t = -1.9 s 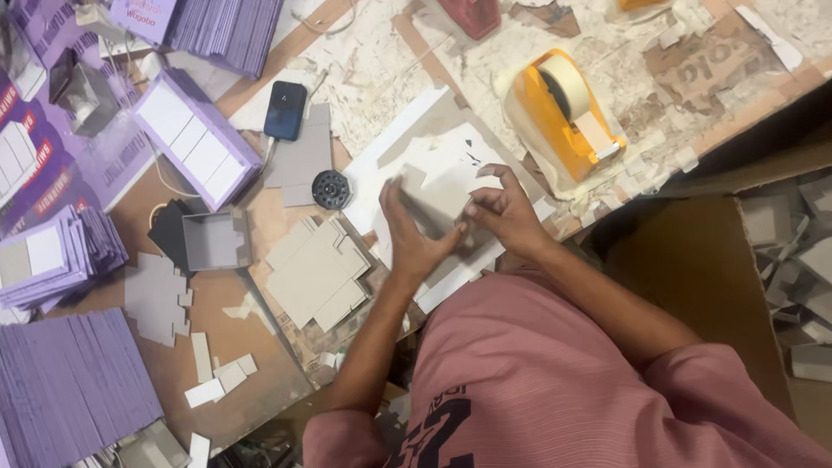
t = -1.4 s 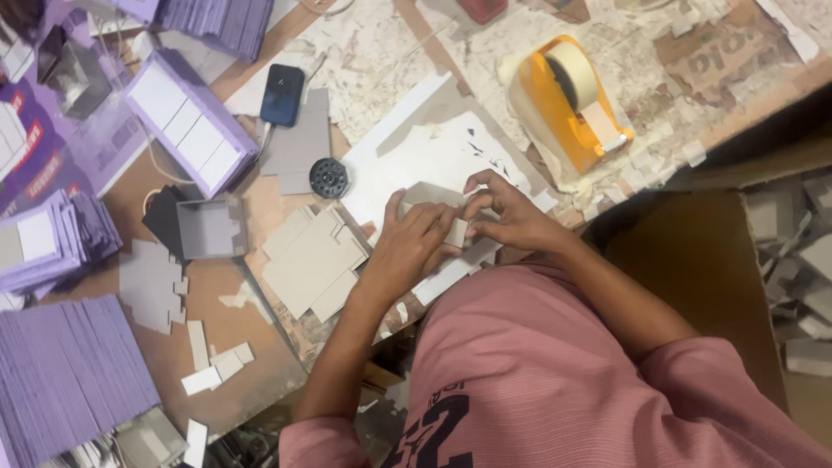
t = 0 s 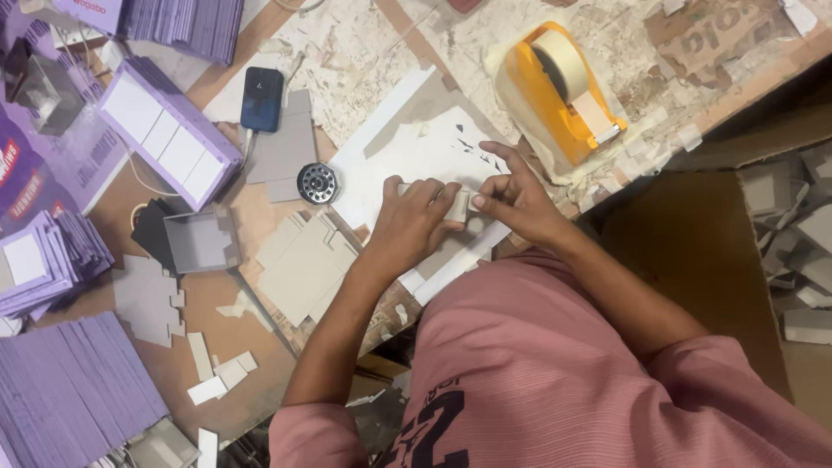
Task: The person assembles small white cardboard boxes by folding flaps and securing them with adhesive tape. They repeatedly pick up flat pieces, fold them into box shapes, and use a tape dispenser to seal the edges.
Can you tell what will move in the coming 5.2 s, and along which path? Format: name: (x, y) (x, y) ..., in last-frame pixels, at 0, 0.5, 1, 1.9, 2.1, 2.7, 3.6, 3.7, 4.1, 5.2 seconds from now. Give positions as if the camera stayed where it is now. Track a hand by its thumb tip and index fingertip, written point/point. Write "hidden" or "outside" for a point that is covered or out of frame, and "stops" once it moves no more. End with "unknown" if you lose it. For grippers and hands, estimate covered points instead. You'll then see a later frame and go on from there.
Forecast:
small folded cardboard box: (445, 205) (444, 205) (439, 204) (444, 203) (445, 202) (444, 200) (444, 198) (446, 200) (706, 236) (791, 215)
die-cut cardboard box blank: (304, 265) (304, 265) (304, 265) (304, 265) (304, 265) (304, 265) (304, 265) (304, 265) (291, 279) (398, 218)
left hand: (461, 229)/(456, 186) (458, 228)/(454, 185) (461, 226)/(458, 187) (462, 226)/(456, 187) (462, 224)/(457, 185) (461, 222)/(457, 183) (461, 223)/(455, 179) (463, 228)/(455, 178) (362, 236)/(337, 216) (421, 226)/(382, 212)
right hand: (476, 200)/(481, 148) (472, 208)/(475, 166) (461, 208)/(461, 189) (466, 204)/(465, 187) (468, 202)/(466, 184) (462, 199)/(457, 195) (460, 180)/(459, 201) (463, 178)/(460, 201) (722, 219)/(714, 219) (453, 256)/(431, 195)

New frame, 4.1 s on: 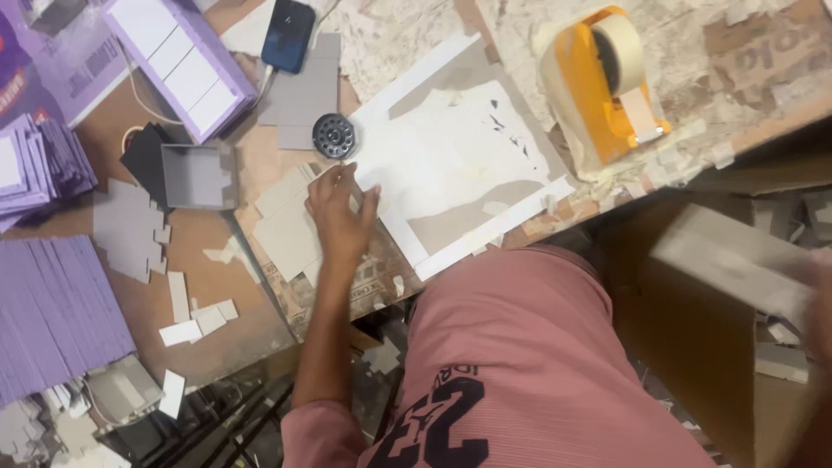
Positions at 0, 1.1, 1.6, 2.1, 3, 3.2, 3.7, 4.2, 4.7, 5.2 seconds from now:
small folded cardboard box: (734, 260) (817, 253) stops
die-cut cardboard box blank: (299, 221) (441, 178) (482, 176) (461, 164) (493, 161) (489, 166) (497, 167) (499, 168) (501, 167) (507, 170)
left hand: (380, 191)/(359, 164) (460, 191)/(422, 168) (475, 161)/(463, 158) (436, 139)/(422, 140) (497, 154)/(495, 147) (503, 164)/(518, 138) (498, 188)/(515, 140) (491, 189)/(509, 141) (494, 189)/(510, 142) (502, 190)/(515, 148)
right hand: (759, 246)/(748, 245) (483, 230)/(476, 161) (494, 166)/(484, 146) (431, 274)/(456, 151) (521, 168)/(499, 137) (511, 168)/(496, 139) (488, 180)/(496, 142) (482, 185)/(497, 138) (479, 184)/(499, 135) (679, 115)/(690, 105)

